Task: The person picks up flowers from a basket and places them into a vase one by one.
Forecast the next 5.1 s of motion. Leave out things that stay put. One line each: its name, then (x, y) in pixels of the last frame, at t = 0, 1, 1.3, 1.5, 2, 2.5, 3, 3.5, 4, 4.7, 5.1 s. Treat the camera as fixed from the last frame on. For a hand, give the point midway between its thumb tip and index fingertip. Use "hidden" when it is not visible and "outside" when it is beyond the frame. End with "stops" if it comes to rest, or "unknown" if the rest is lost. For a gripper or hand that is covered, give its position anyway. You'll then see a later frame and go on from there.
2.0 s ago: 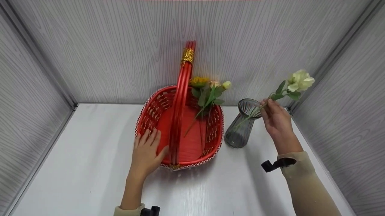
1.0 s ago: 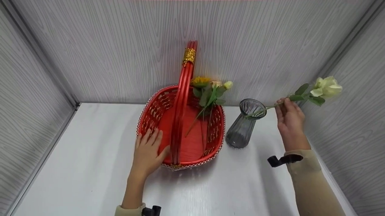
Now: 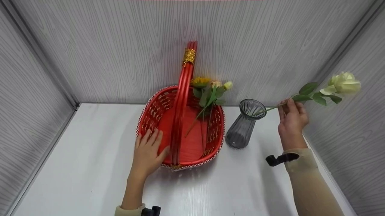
cream white rose: (316, 93) (292, 85) (281, 82) (272, 82) (261, 84) (251, 97) (255, 96) stops
right hand: (287, 96) (269, 96) (261, 96) (256, 97) (250, 100) (252, 99) (253, 97) (234, 102) (215, 109) (207, 107) (210, 104)

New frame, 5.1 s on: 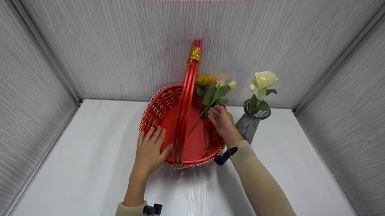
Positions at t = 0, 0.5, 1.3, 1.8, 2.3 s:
yellow sunflower: (204, 88) (204, 88) (205, 91) (195, 98) (178, 98)
right hand: (214, 103) (212, 103) (200, 108) (194, 111) (190, 114)

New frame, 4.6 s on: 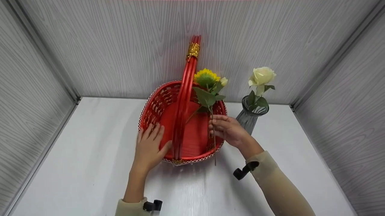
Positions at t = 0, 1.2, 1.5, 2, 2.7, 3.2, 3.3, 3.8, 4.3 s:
yellow sunflower: (208, 100) (234, 93) (243, 93) (263, 93) (283, 93) (292, 94) (294, 94) (314, 90) (318, 88)
right hand: (209, 117) (226, 117) (232, 120) (244, 119) (263, 111) (272, 106) (274, 105) (287, 96) (291, 92)

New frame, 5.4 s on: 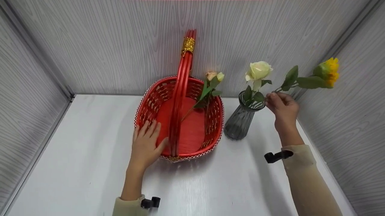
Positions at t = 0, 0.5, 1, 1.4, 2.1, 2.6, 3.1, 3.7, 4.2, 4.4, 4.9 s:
yellow sunflower: (295, 85) (287, 82) (282, 84) (274, 94) stops
right hand: (269, 91) (264, 91) (259, 95) (258, 99) (237, 102) (217, 106) (208, 103) (202, 99) stops

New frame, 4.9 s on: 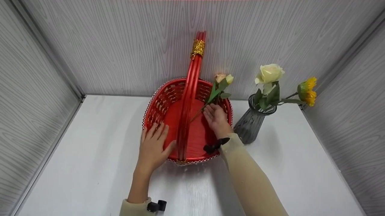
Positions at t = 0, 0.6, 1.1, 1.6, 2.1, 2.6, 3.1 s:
right hand: (210, 102) (209, 102) (206, 105) (205, 105) (202, 105) (204, 102) (206, 102)

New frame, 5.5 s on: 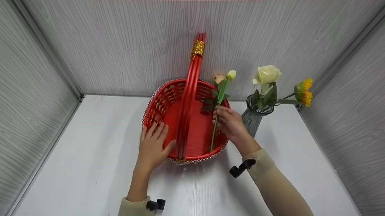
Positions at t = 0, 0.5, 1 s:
pale yellow tulip: (220, 102) (223, 107) (229, 106)
right hand: (214, 106) (225, 116) (235, 109)

